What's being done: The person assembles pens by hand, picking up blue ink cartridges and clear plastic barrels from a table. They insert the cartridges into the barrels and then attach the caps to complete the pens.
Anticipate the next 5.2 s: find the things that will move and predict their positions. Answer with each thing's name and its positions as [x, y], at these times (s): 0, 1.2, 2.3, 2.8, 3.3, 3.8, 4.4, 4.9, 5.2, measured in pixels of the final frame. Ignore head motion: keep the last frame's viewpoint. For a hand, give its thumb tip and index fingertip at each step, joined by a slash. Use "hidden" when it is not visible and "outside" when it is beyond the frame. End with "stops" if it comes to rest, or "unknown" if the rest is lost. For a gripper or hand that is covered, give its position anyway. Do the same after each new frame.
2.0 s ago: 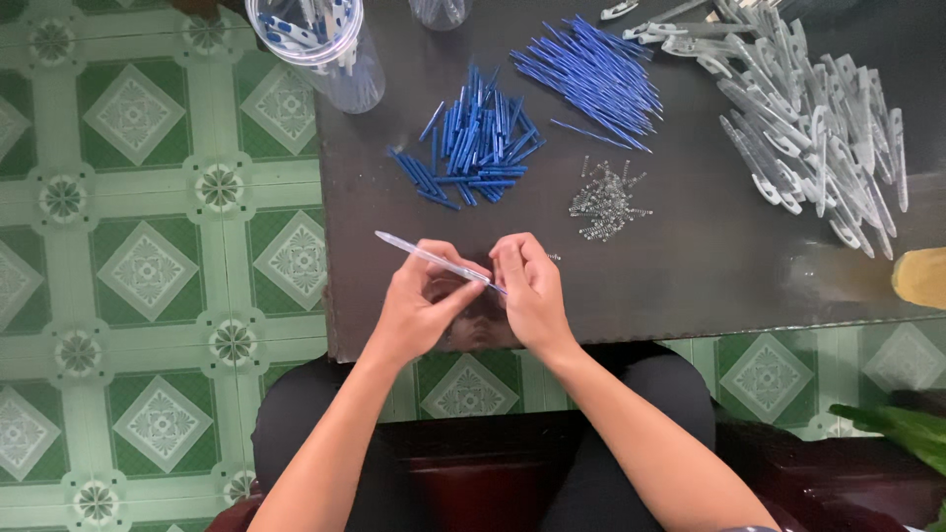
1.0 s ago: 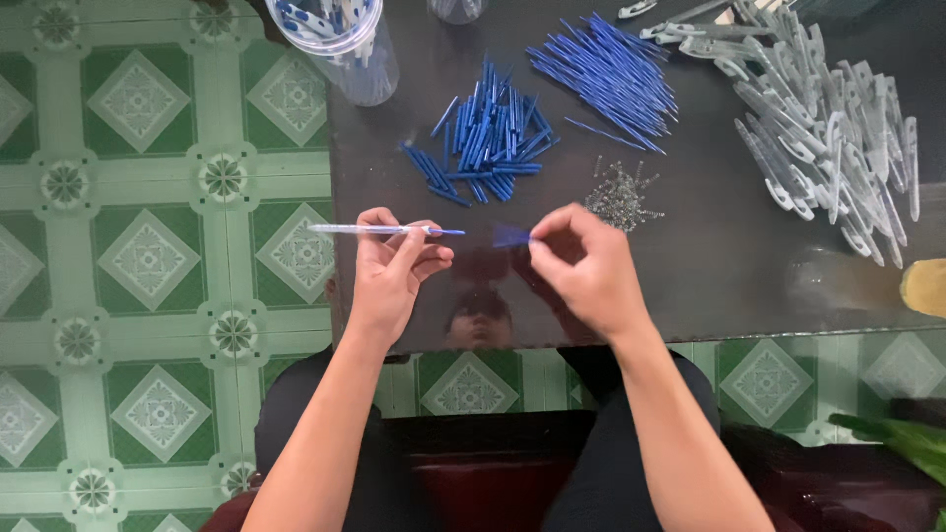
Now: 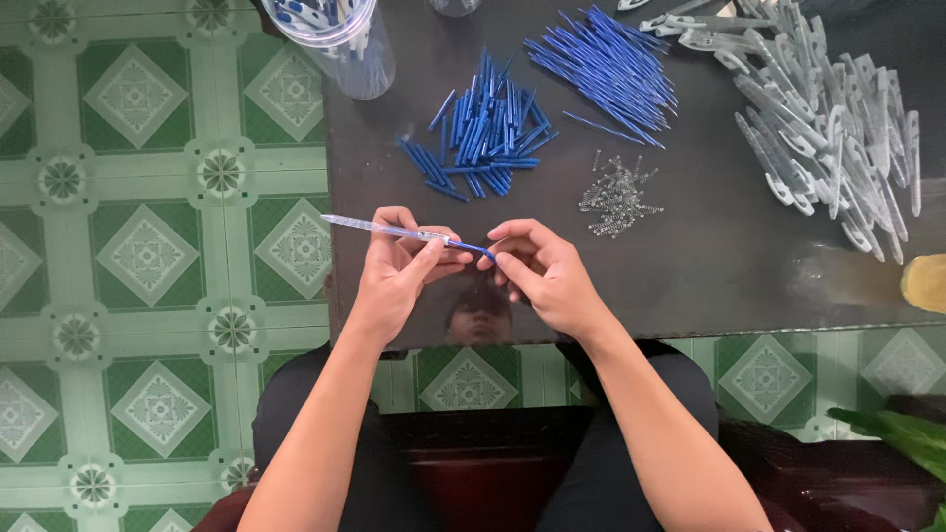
clear pen barrel with blue cartridge: [390, 231] [410, 247] [413, 250] [419, 251] [415, 244] [422, 236] stops
short blue pen cap: [476, 250] [483, 262] [479, 262] [480, 273] [478, 256] [477, 271] [477, 261] stops
left hand: [437, 241]/[412, 227] [456, 258]/[450, 248] [455, 258]/[462, 246] [462, 265]/[471, 255] [454, 253]/[452, 244] [463, 260]/[462, 253] [456, 249]/[454, 238] [459, 250]/[458, 241] [461, 252]/[462, 244]
right hand: [500, 258]/[488, 236] [492, 268]/[485, 252] [486, 281]/[473, 268] [484, 272]/[471, 275] [487, 260]/[466, 260] [477, 275]/[466, 280] [482, 267]/[470, 263] stops

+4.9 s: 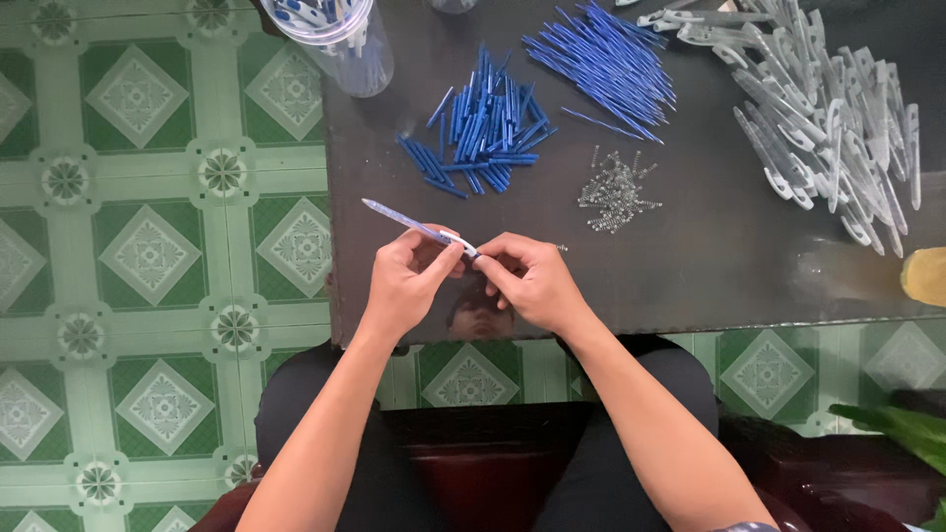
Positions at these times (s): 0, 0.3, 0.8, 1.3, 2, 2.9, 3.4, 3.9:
left hand: [457, 247]/[457, 238] [460, 249]/[461, 240] [452, 245]/[455, 228] [427, 229]/[441, 219] [450, 237]/[446, 216] outside [460, 267]/[462, 268] [462, 267]/[465, 271]
right hand: [481, 260]/[468, 260] [482, 259]/[469, 265] [485, 255]/[473, 262] [485, 254]/[475, 264] [479, 258]/[469, 257] [474, 259]/[466, 263] [785, 181]/[784, 162] [767, 190]/[769, 188]

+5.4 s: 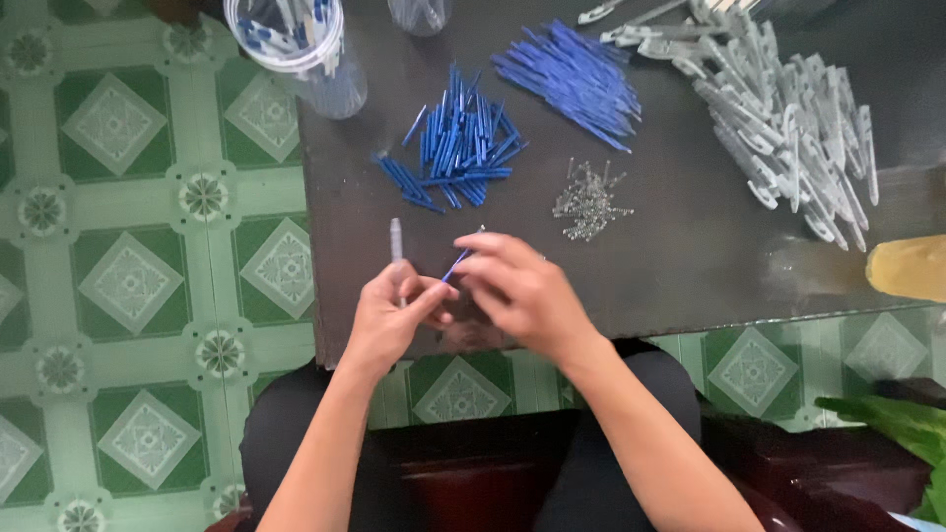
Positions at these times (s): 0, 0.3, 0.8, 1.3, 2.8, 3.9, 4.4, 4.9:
clear pen barrel with white clip: [398, 260] [361, 254] [395, 265] [394, 264] [367, 246] [376, 257] [355, 250] [350, 248]
thin blue ink cartridge: [458, 262] [423, 239] [460, 265] [459, 262] [448, 300] [422, 269] [399, 252] [396, 250]
small metal spring: hidden [531, 255] [493, 241] [491, 242] hidden hidden hidden hidden
short blue pen cap: hidden hidden hidden hidden hidden hidden [484, 185] [447, 253]
left hand: [445, 286]/[414, 299] [413, 266]/[375, 288] [432, 289]/[392, 305] [434, 291]/[391, 305] [371, 247]/[392, 237] [399, 258]/[387, 250] [372, 246]/[359, 243] [369, 243]/[356, 240]
right hand: [466, 280]/[455, 271] [527, 265]/[528, 252] [505, 232]/[503, 227] [505, 232]/[504, 230] [445, 301]/[437, 298] [459, 256]/[458, 243] [502, 193]/[502, 189] [475, 262]/[465, 256]

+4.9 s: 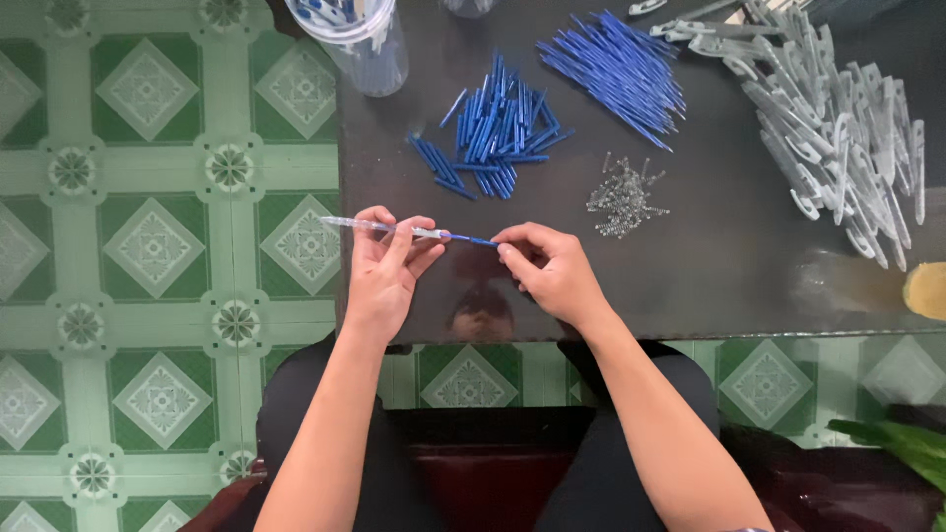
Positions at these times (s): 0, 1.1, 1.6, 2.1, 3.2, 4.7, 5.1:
clear pen barrel with white clip: [384, 228] [401, 232] [404, 228] [424, 232] [491, 246] [504, 226] [504, 229]
thin blue ink cartridge: [427, 233] [437, 241] [427, 237] [424, 232] [493, 244] [507, 224] [507, 227]
short blue pen cap: [479, 241] [478, 249] [476, 259] [477, 270] hidden [445, 240] [446, 245]
left hand: [401, 224]/[388, 220] [426, 233]/[414, 229] [429, 237]/[414, 225] [450, 246]/[451, 233] [468, 266]/[467, 253] [445, 245]/[444, 234] [448, 251]/[445, 240]
right hand: [506, 252]/[497, 245] [494, 251]/[484, 248] [493, 266]/[476, 255] [478, 269]/[476, 259] [503, 234]/[491, 225] [525, 219]/[512, 217] [523, 222]/[510, 220]

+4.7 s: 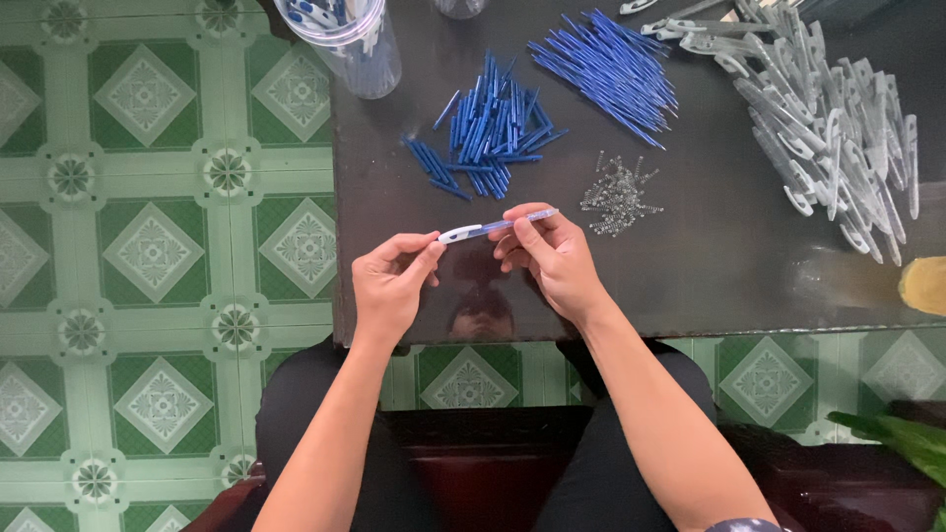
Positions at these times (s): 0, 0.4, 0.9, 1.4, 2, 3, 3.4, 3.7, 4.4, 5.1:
left hand: [440, 246]/[438, 235] [443, 252]/[440, 241] [445, 262]/[446, 252] [434, 249]/[445, 244] [433, 248]/[441, 246] [429, 248]/[433, 237] stops

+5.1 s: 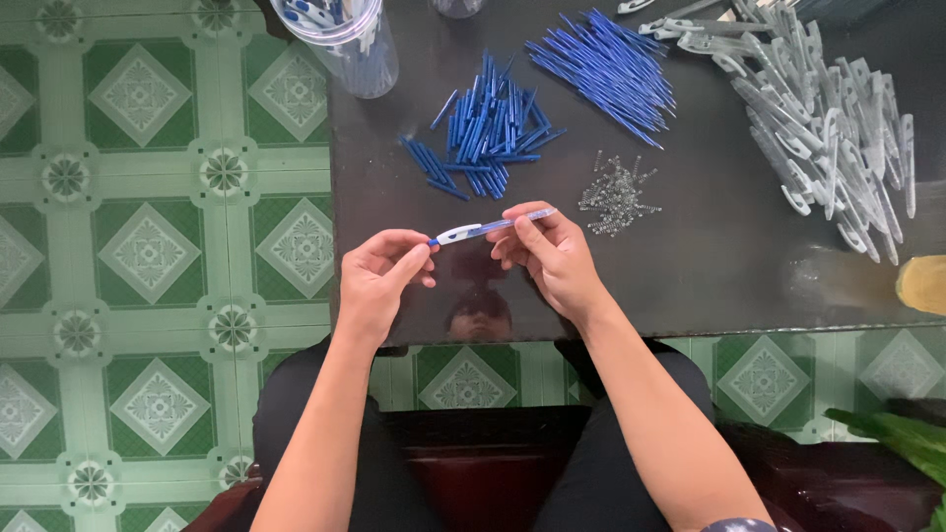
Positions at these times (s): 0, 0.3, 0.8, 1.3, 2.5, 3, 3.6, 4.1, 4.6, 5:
clear pen barrel with white clip: [497, 225] [495, 225] [496, 227] [481, 246] hidden hidden hidden hidden hidden hidden
thin blue ink cartridge: [500, 223] [498, 223] [499, 226] [484, 245] hidden hidden hidden hidden hidden hidden
clear pen barrel with white clip: hidden hidden hidden hidden hidden hidden hidden [453, 258] [427, 240] [431, 249]
thin blue ink cartridge: hidden hidden hidden hidden hidden hidden [627, 129] [627, 129] [621, 128] [584, 169]
left hand: [427, 248]/[429, 239] [428, 249]/[428, 239] [431, 252]/[431, 239] [459, 260]/[466, 242] outside [497, 272]/[493, 267] [497, 270]/[495, 276] [460, 243]/[480, 243] [442, 236]/[456, 253] [457, 241]/[467, 239]
right hand: [521, 218]/[507, 216] [520, 217]/[506, 215] [516, 220]/[501, 217] [493, 236]/[481, 235] [699, 170]/[677, 178] [664, 146]/[666, 141] [807, 131]/[809, 124] [478, 277]/[477, 271] [664, 152]/[667, 150] [628, 189]/[622, 190]

